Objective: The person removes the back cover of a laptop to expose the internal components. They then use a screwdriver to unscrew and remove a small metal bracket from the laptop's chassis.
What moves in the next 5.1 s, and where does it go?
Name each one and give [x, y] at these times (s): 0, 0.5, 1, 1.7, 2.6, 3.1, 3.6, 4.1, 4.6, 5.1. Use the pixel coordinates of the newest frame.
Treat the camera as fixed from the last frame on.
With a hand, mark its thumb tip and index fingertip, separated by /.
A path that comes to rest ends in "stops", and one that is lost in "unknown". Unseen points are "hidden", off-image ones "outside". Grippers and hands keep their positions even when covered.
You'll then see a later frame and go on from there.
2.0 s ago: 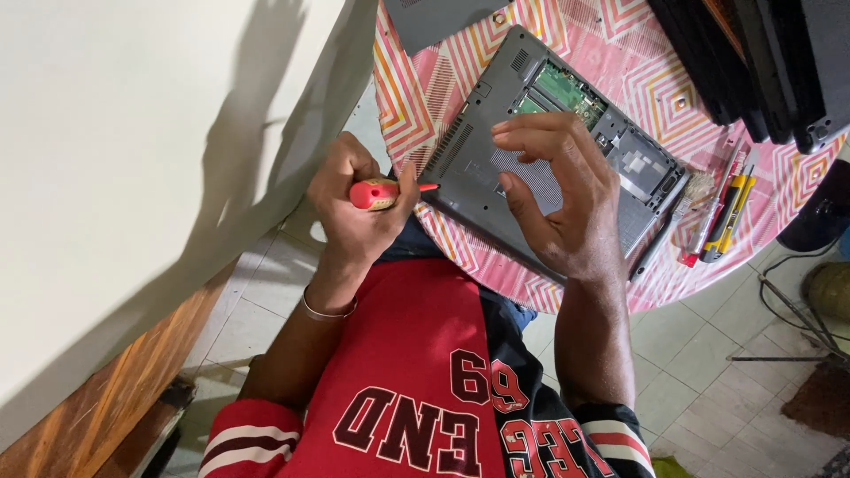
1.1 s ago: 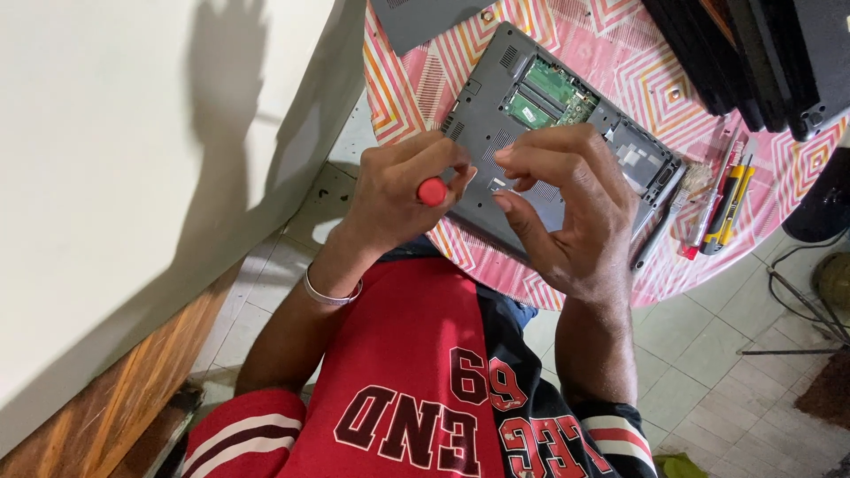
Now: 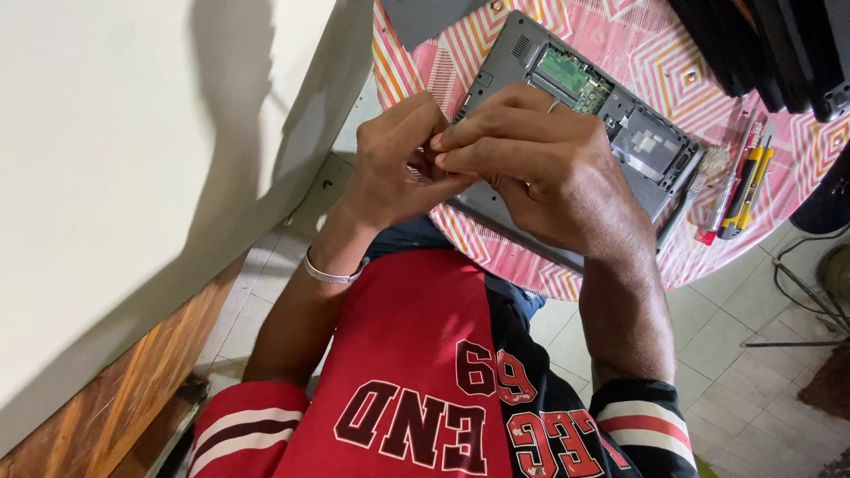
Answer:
red and yellow screwdriver: [436, 161] [496, 183] [444, 192] [457, 186] [450, 178] [468, 172] [470, 169] [466, 177] [483, 164] [505, 160]
left hand: [487, 167]/[433, 154] [518, 194]/[482, 173] [478, 212]/[445, 193] [472, 206]/[482, 178] [471, 199]/[465, 165] [488, 182]/[454, 166] [490, 178]/[455, 166] [475, 199]/[483, 171] [499, 200]/[487, 149] [422, 206]/[426, 172]
right hand: [459, 148]/[442, 157] [487, 224]/[510, 175] [474, 216]/[464, 217] [477, 204]/[471, 198] [472, 188]/[456, 190] [467, 184]/[471, 165] [466, 213]/[478, 167] [488, 181]/[479, 184] [500, 172]/[492, 154] [540, 168]/[527, 149]

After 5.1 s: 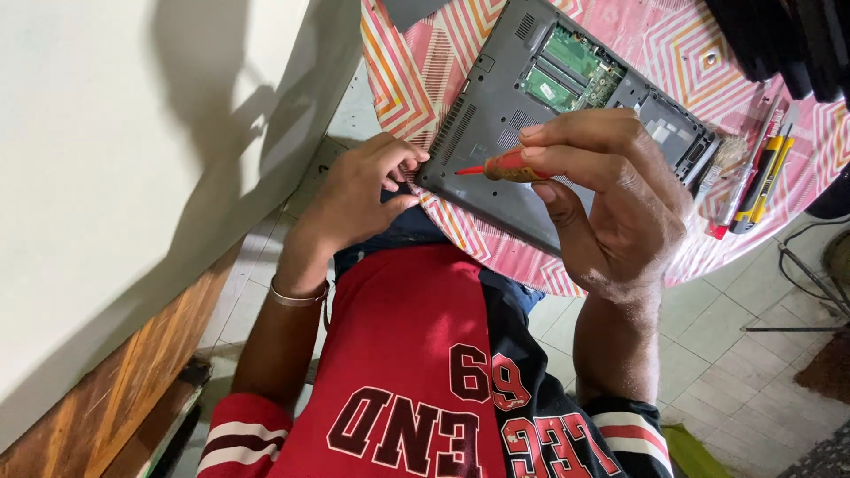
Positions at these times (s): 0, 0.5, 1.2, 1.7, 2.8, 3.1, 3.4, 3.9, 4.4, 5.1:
red and yellow screwdriver: [505, 167] [478, 173] [584, 207] [574, 199] [439, 183] [432, 187] [431, 187] [408, 213] [406, 202] [425, 176]
left hand: [418, 202]/[421, 166] [420, 192]/[422, 160] [423, 195]/[420, 157] [417, 198]/[418, 165] [421, 173]/[434, 168] [415, 180]/[423, 178] [421, 177]/[428, 175] [407, 188]/[395, 203] [438, 199]/[408, 185] [449, 181]/[430, 149]
right hand: [544, 177]/[530, 155] [513, 186]/[500, 167] [623, 161]/[607, 146] [603, 147]/[589, 135] [435, 210]/[436, 179] [415, 208]/[412, 185] [416, 211]/[406, 175] [413, 215]/[381, 207] [403, 212]/[388, 198] [407, 215]/[404, 155]

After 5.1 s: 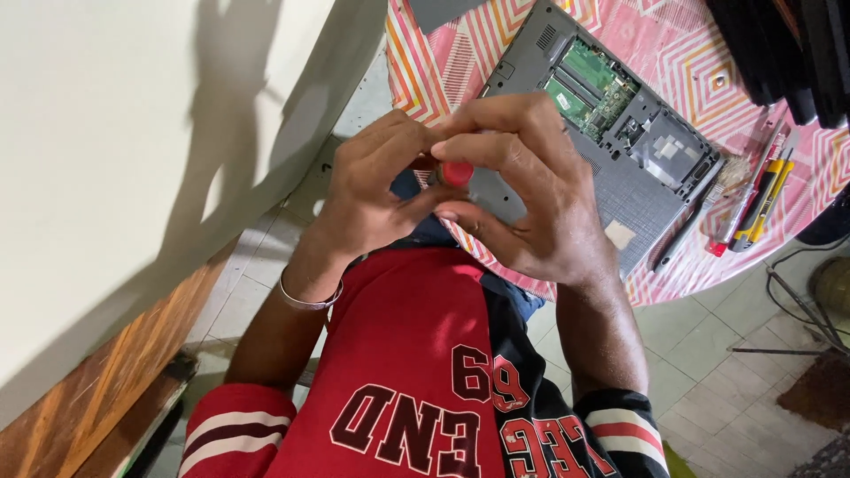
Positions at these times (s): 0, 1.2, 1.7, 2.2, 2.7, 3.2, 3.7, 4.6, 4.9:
red and yellow screwdriver: [453, 173] [461, 168] [454, 186] [465, 175] [462, 183] [470, 168] [465, 164] [484, 156] [493, 156]
left hand: [472, 180]/[455, 147] [476, 178]/[452, 153] [457, 185]/[475, 160] [485, 182]/[465, 158] [470, 191]/[464, 175] [485, 191]/[472, 153] [480, 195]/[466, 161] [478, 173]/[475, 147] [480, 185]/[468, 161]
right hand: [437, 209]/[438, 150] [452, 189]/[448, 146] [475, 189]/[435, 167] [448, 210]/[454, 135] [474, 177]/[446, 160] [448, 216]/[458, 131] [481, 178]/[454, 137] [461, 196]/[464, 113] [463, 195]/[471, 104]

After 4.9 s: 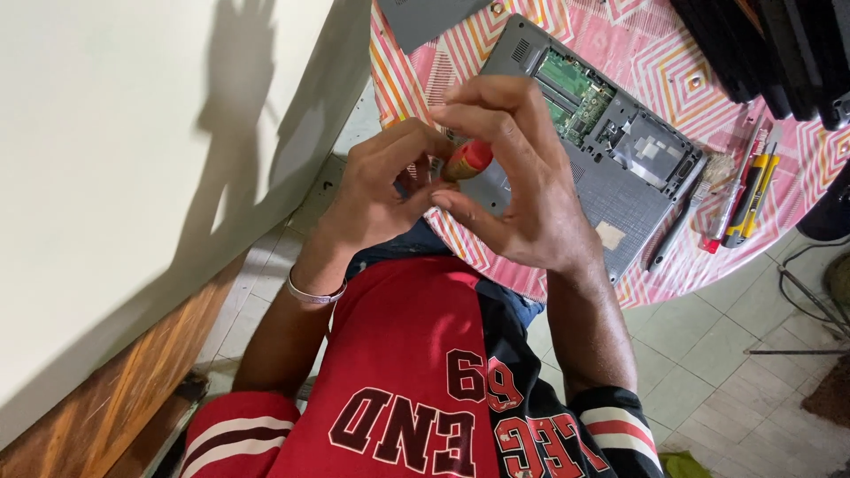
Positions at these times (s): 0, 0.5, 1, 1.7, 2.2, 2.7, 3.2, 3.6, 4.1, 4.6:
red and yellow screwdriver: [465, 161] [440, 163] [458, 173] [481, 160] [482, 164] [473, 166] [471, 168] [468, 171] [467, 173] [466, 178]
left hand: [457, 189]/[447, 167] [464, 176]/[451, 152] [453, 188]/[459, 158] [457, 179]/[444, 163] [422, 178]/[429, 167] [416, 192]/[424, 178] stops
right hand: [434, 197]/[437, 113] [440, 189]/[435, 136] [478, 189]/[434, 149] [434, 183]/[448, 102] [454, 179]/[462, 154] [446, 183]/[453, 155] [443, 188]/[449, 157] [441, 189]/[448, 161] [441, 193]/[446, 162] [439, 192]/[442, 165]

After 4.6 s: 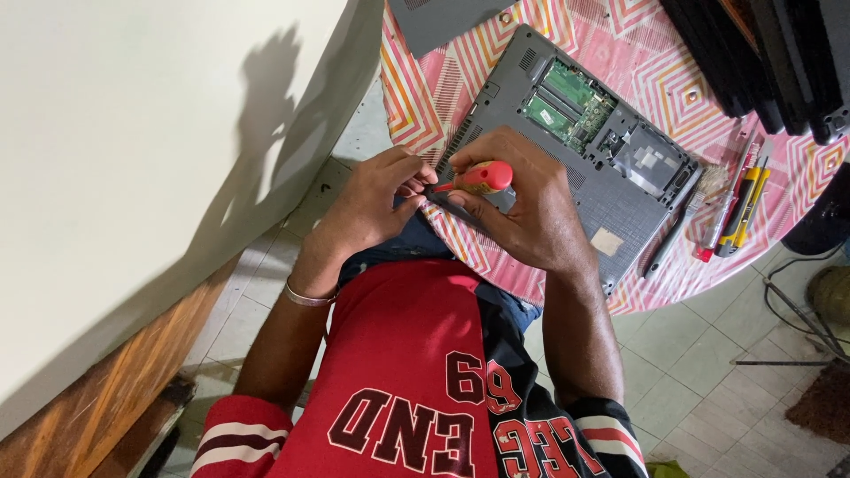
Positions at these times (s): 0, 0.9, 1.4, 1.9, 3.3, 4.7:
red and yellow screwdriver: [477, 179] [477, 189] [477, 189] [478, 190] [553, 192] [692, 223]
right hand: [450, 192]/[453, 166] [448, 203]/[449, 174] [449, 205]/[450, 172] [447, 207]/[449, 175] [520, 200]/[535, 160] [685, 232]/[690, 233]

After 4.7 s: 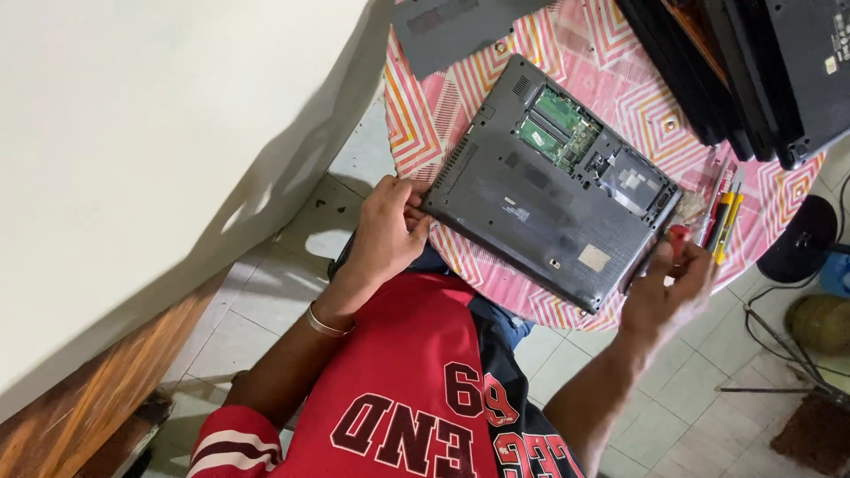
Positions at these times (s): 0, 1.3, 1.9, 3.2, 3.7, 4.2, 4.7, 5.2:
red and yellow screwdriver: [676, 240] [458, 248] [550, 239] [715, 372] [703, 367] [687, 351] [719, 359] [710, 360]
left hand: [428, 221]/[425, 195] [426, 212]/[423, 183] [429, 216]/[427, 187] [420, 216]/[429, 178] [435, 217]/[429, 178] [482, 208]/[496, 180] [736, 364]/[765, 366] [742, 372]/[777, 373]
right hand: [669, 248]/[674, 249] [442, 265]/[459, 245] [576, 230]/[607, 202] [697, 375]/[731, 379] [686, 364]/[715, 371] [683, 340]/[704, 329] [710, 360]/[688, 337] [699, 348]/[683, 339]

